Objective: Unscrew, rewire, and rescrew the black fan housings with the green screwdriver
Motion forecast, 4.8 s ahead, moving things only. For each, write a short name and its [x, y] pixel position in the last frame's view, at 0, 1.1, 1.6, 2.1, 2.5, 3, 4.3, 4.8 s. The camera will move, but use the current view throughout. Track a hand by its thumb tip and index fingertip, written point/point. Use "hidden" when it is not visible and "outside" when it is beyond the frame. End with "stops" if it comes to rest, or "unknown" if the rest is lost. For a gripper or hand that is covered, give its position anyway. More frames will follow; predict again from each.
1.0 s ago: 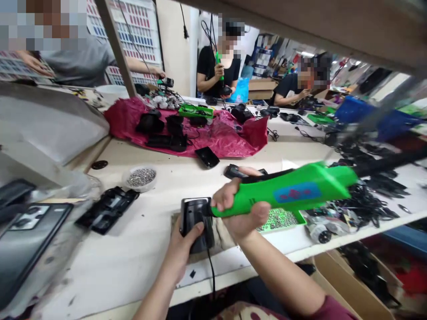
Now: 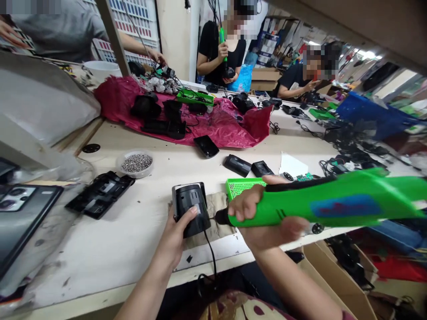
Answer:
green electric screwdriver: [317, 203] [273, 169] [245, 138] stops
black fan housing base with cord: [191, 213] [188, 209] [189, 211] [192, 214] [182, 212] [175, 215] [192, 209] [188, 208]
black fan housing cover: [191, 208] [191, 204] [193, 205] [196, 208] [200, 205] [202, 178] [197, 176] [197, 176]
left hand: [197, 205]/[190, 198] [167, 198]/[187, 196] [161, 195]/[193, 193] [167, 197]/[188, 191] [162, 197]/[190, 194] [155, 202]/[182, 199] [187, 238]/[190, 225] [189, 232]/[191, 226]
right hand: [294, 217]/[261, 183] [261, 180]/[263, 160] [186, 226]/[199, 187] [192, 226]/[203, 194] [192, 223]/[202, 193] [197, 187]/[208, 170] [204, 236]/[205, 221] [213, 234]/[204, 220]

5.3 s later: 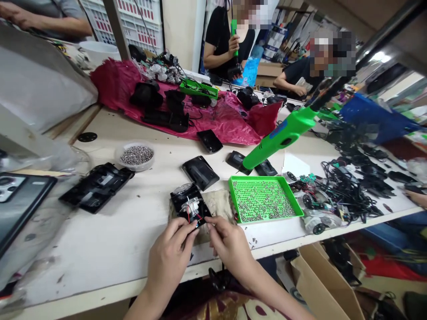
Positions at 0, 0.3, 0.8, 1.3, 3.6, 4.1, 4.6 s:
left hand: [195, 231]/[196, 225] [195, 230]/[197, 224] [193, 230]/[196, 225] [190, 229]/[195, 224] [193, 232]/[196, 225] [190, 239]/[196, 229] [173, 225]/[171, 210]

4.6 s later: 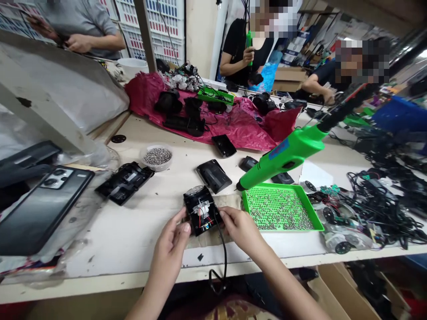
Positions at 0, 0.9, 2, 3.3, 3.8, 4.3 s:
left hand: [186, 223]/[184, 209] [196, 234]/[193, 215] [201, 236]/[205, 226] [202, 239]/[204, 226] [203, 238]/[203, 230] [202, 236]/[203, 230]
right hand: [222, 212]/[213, 213] [219, 237]/[216, 223] [225, 215]/[222, 214] [227, 225]/[225, 222] [225, 221]/[224, 221] [225, 220]/[220, 218]

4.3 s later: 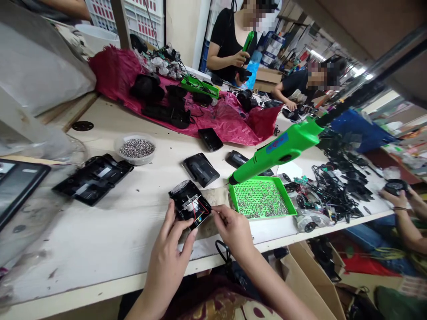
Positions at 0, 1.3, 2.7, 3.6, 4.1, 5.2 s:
left hand: [193, 231]/[194, 224] [192, 231]/[193, 225] [195, 228]/[194, 223] [190, 227]/[192, 222] [192, 228]/[191, 220] [186, 211]/[178, 193]
right hand: [215, 213]/[210, 212] [212, 216]/[205, 214] [218, 223]/[207, 214] [219, 223]/[215, 210] [220, 216]/[212, 212] [203, 183]/[212, 164]

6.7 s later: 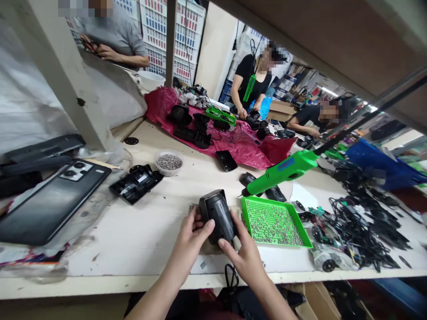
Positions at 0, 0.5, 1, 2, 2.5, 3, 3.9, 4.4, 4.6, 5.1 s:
black fan housing base with cord: [215, 224] [222, 222] [220, 223] [217, 223] [211, 217] [222, 233] [225, 241] [224, 234] [214, 237] [205, 232]
black fan housing cover: [219, 218] [225, 216] [223, 217] [219, 217] [211, 214] [224, 232] [229, 242] [226, 231] [216, 235] [203, 228]
left hand: [212, 218]/[204, 206] [231, 217]/[203, 198] [230, 219]/[209, 199] [228, 212]/[209, 200] [212, 207]/[212, 204] [232, 229]/[210, 204] [210, 215]/[219, 217] [238, 237]/[219, 211] [221, 230]/[209, 216] [194, 222]/[209, 222]
right hand: [222, 238]/[231, 211] [229, 238]/[236, 215] [227, 239]/[234, 215] [219, 247]/[231, 215] [231, 237]/[231, 244] [241, 229]/[227, 218] [247, 246]/[226, 223] [243, 228]/[223, 218] [253, 224]/[245, 219] [307, 173]/[268, 158]

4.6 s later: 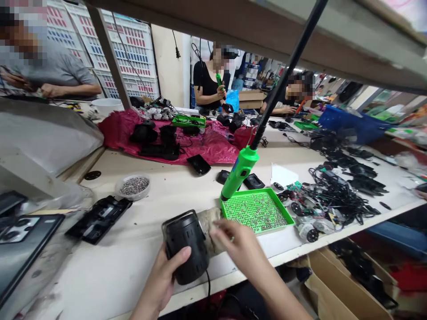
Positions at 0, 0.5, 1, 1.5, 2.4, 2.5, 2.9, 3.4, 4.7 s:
green electric screwdriver: [239, 173] [228, 170] [240, 184] [243, 187] [246, 199] [261, 201] [212, 219] [191, 215] [221, 270]
black fan housing base with cord: [185, 249] [172, 249] [175, 251] [182, 247] [188, 249] [187, 248] [189, 251] [188, 247] [185, 247]
black fan housing cover: [187, 246] [171, 244] [176, 249] [184, 245] [189, 244] [189, 244] [190, 246] [190, 242] [187, 240]
left hand: [186, 241]/[182, 228] [157, 243]/[176, 236] [167, 252]/[175, 236] [192, 247]/[180, 230] [193, 237]/[183, 228] [194, 237]/[185, 228] [199, 242]/[188, 225] [196, 238]/[189, 224] [194, 234]/[192, 226]
right hand: [215, 225]/[213, 221] [242, 163]/[216, 157] [237, 199]/[243, 175] [229, 201]/[232, 182] [244, 212]/[228, 191] [256, 215]/[234, 191] [199, 246]/[192, 208] [201, 236]/[193, 197] [234, 302]/[193, 243]

